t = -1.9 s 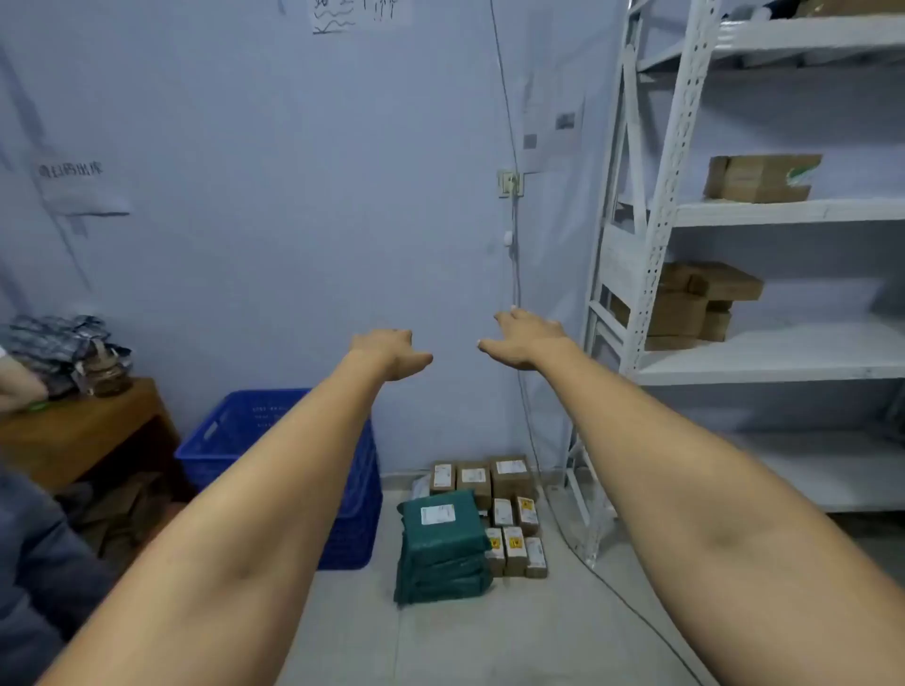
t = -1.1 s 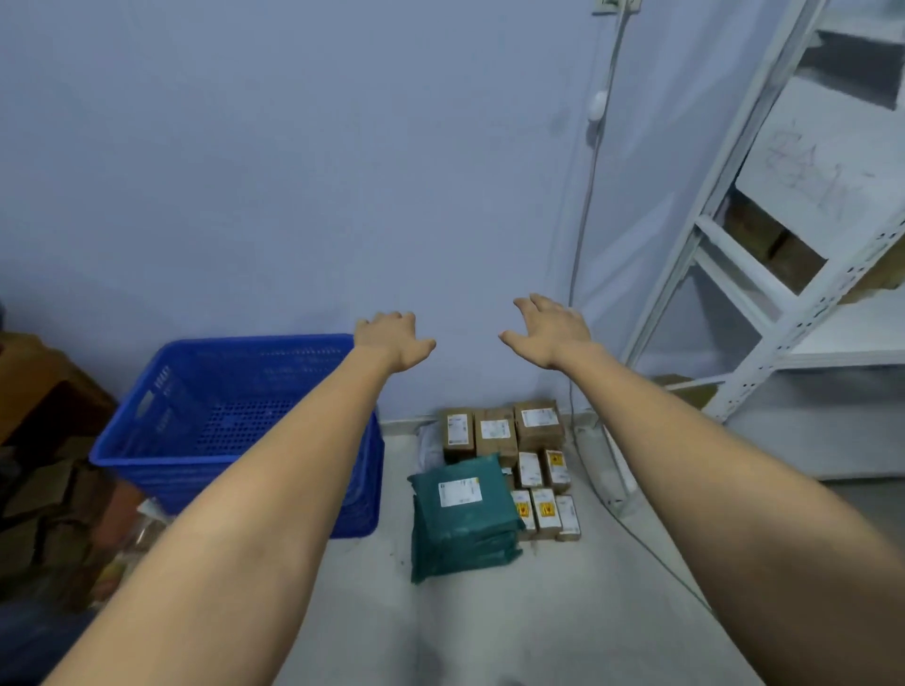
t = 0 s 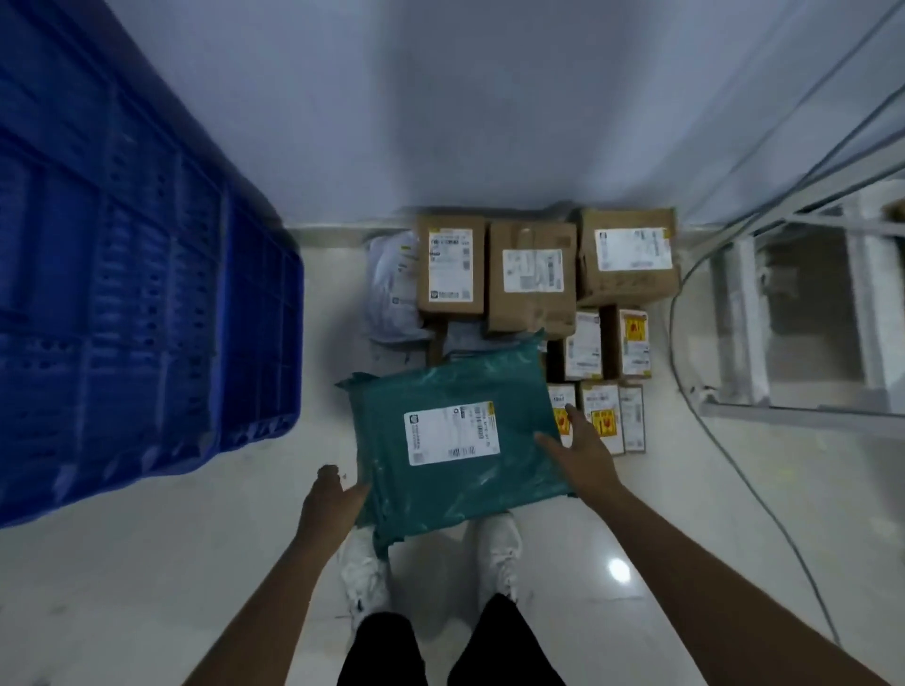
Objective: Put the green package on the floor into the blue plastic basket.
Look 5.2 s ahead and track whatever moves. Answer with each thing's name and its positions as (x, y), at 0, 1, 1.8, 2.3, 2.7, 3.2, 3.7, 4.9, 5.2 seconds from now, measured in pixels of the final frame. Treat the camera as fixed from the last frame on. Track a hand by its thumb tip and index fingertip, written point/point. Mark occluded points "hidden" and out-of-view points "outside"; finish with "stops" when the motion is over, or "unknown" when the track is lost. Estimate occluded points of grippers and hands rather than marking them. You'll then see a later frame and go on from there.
green plastic mailer package: (455, 441) (485, 391) hidden hidden hidden outside outside outside outside
left hand: (372, 474)/(337, 466) (311, 498)/(292, 468) unknown
right hand: (535, 434)/(567, 407) (636, 438)/(663, 374) unknown

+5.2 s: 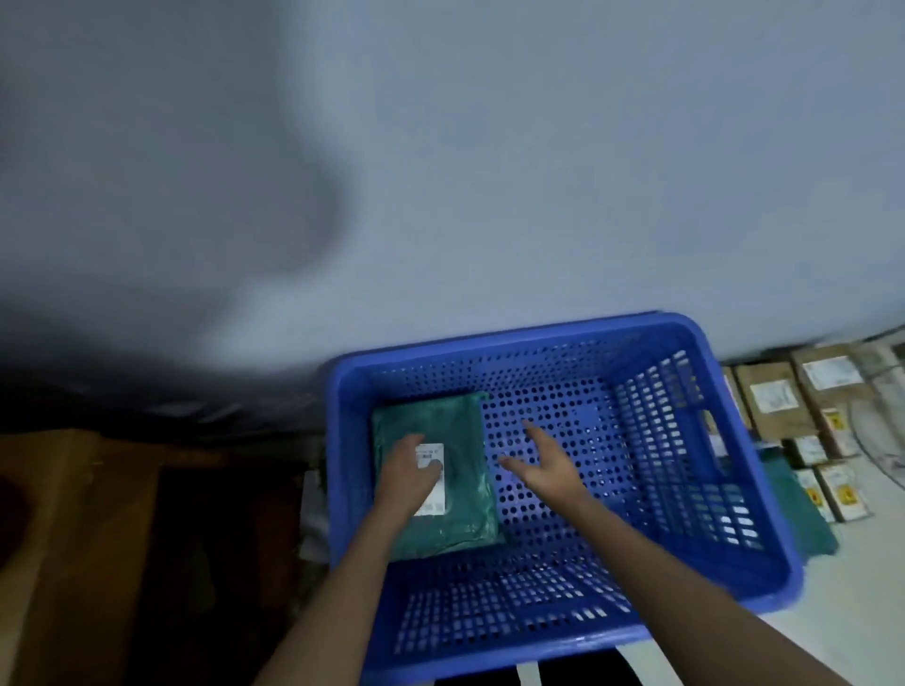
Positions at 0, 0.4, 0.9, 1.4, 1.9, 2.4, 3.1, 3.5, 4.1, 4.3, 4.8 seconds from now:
green plastic mailer package: (797, 506) (797, 506) (797, 506) (797, 506) (797, 506) (797, 506) (766, 522) (795, 531) outside outside outside
left hand: (436, 464)/(423, 439) (623, 406)/(595, 365) outside outside outside outside (733, 558)/(702, 547) (761, 556)/(737, 542) outside/(900, 525) outside outside
right hand: (497, 453)/(524, 418) (685, 421)/(710, 369) outside outside outside outside (816, 514)/(805, 500) (844, 524)/(834, 507) outside outside outside

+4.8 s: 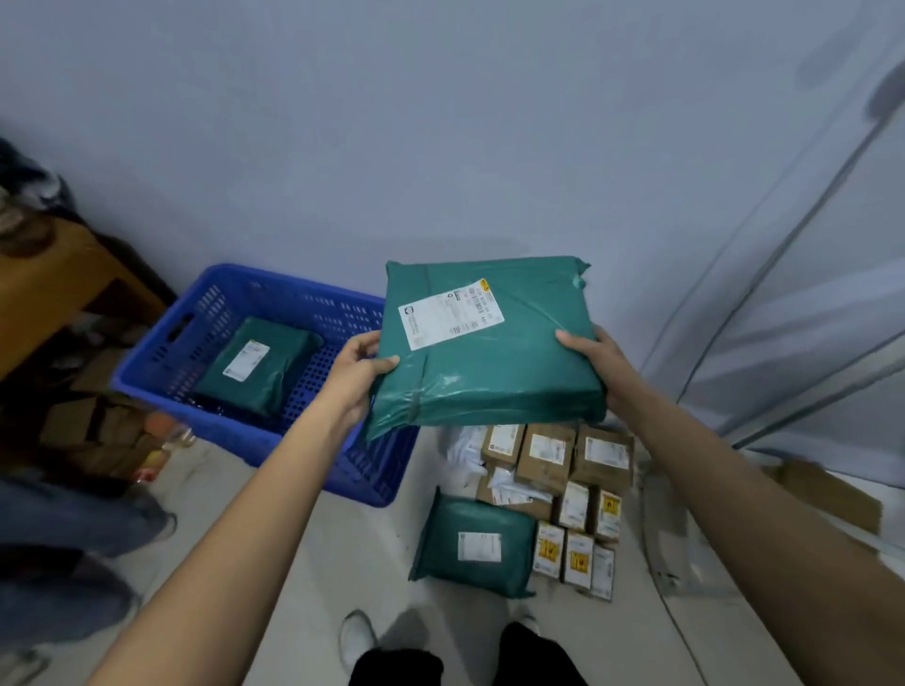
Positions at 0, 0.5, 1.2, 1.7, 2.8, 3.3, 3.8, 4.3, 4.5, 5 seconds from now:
green plastic mailer package: (484, 339) (271, 338) (200, 297) (276, 322) (320, 385) stops
left hand: (394, 363)/(389, 339) (159, 357)/(190, 349) (141, 318)/(172, 320) (204, 336)/(212, 340) (267, 400)/(273, 393) (298, 392)/(314, 380) (278, 397)/(287, 384) (271, 395)/(278, 389) (264, 377)/(270, 378) (290, 303)/(304, 301)
right hand: (551, 337)/(563, 328) (322, 270)/(318, 288) (191, 297)/(251, 297) (265, 313)/(315, 313) (323, 386)/(346, 383) (329, 393)/(355, 387) (333, 396)/(356, 404) (326, 395)/(350, 402) (325, 384)/(353, 389) (324, 333)/(354, 337)

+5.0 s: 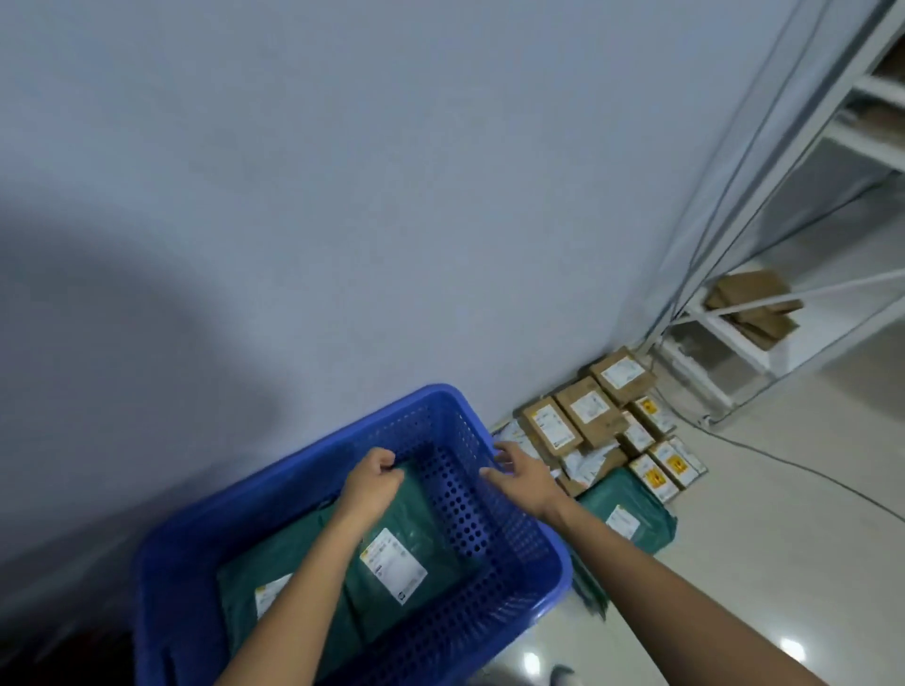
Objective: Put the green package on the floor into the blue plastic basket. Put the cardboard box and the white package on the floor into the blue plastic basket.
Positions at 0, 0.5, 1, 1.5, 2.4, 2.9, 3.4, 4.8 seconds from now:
brown cardboard box with white label: (552, 426) (552, 426) (552, 426) (552, 426) (552, 426) (554, 423) (565, 441) (718, 431)
left hand: (399, 474)/(397, 459) (665, 453)/(660, 445) (804, 487)/(800, 480) (752, 409)/(759, 409) (597, 430)/(596, 431) (567, 454)/(566, 450) (579, 455)/(573, 458) (831, 427)/(685, 469)
right hand: (481, 467)/(494, 444) (766, 450)/(755, 434) outside/(894, 453) (853, 401)/(840, 395) (627, 418)/(620, 414) (584, 437)/(574, 432) (588, 439)/(586, 431) (818, 436)/(757, 355)

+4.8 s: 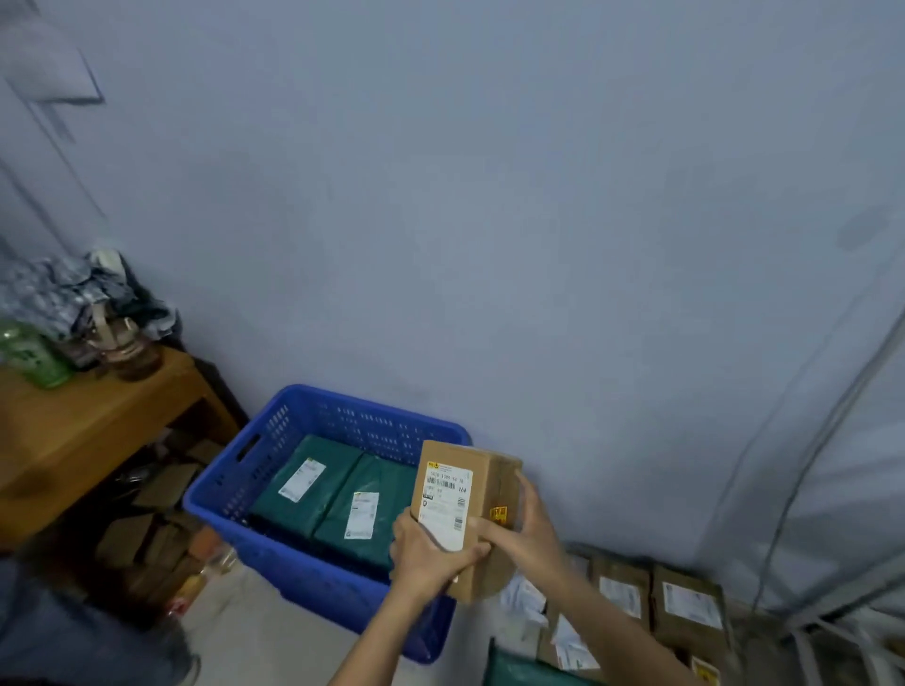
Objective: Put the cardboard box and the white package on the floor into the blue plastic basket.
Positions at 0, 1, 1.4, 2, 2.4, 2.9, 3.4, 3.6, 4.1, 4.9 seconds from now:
brown cardboard box with white label: (464, 512) (323, 486) (386, 483) (421, 488) stops
left hand: (491, 546)/(421, 505) (298, 493)/(294, 490) (366, 491)/(368, 493) (400, 508)/(410, 497) (397, 516)/(415, 503) (403, 515)/(414, 502) (406, 509)/(412, 500) (387, 499)/(390, 497) (379, 444)/(382, 433) (376, 517)/(395, 494)
right hand: (465, 529)/(499, 470) (332, 477)/(354, 477) (381, 479)/(409, 479) (422, 493)/(440, 495) (428, 510)/(443, 505) (426, 510)/(444, 501) (404, 532)/(426, 507) (402, 524)/(430, 497) (399, 472)/(430, 449) (417, 601)/(468, 587)

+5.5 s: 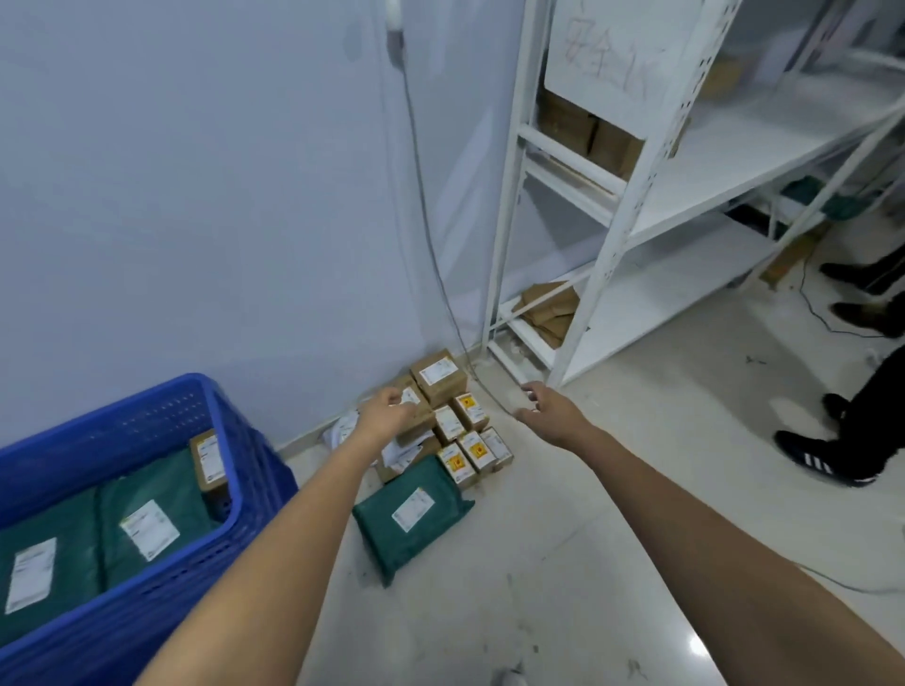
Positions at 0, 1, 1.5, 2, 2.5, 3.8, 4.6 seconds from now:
small white box with yellow fragile sticker: (477, 451) (477, 451) (477, 451) (480, 448) (489, 409) (237, 446) (117, 477)
left hand: (415, 405)/(402, 395) (473, 376)/(469, 380) (480, 431)/(479, 432) (485, 458)/(481, 453) (489, 421)/(481, 412) (229, 486)/(208, 467) (92, 512)/(79, 490)
right hand: (515, 409)/(524, 388) (520, 367)/(522, 360) (506, 425)/(505, 423) (488, 452)/(491, 449) (498, 412)/(501, 409) (255, 432)/(258, 419) (117, 472)/(137, 456)

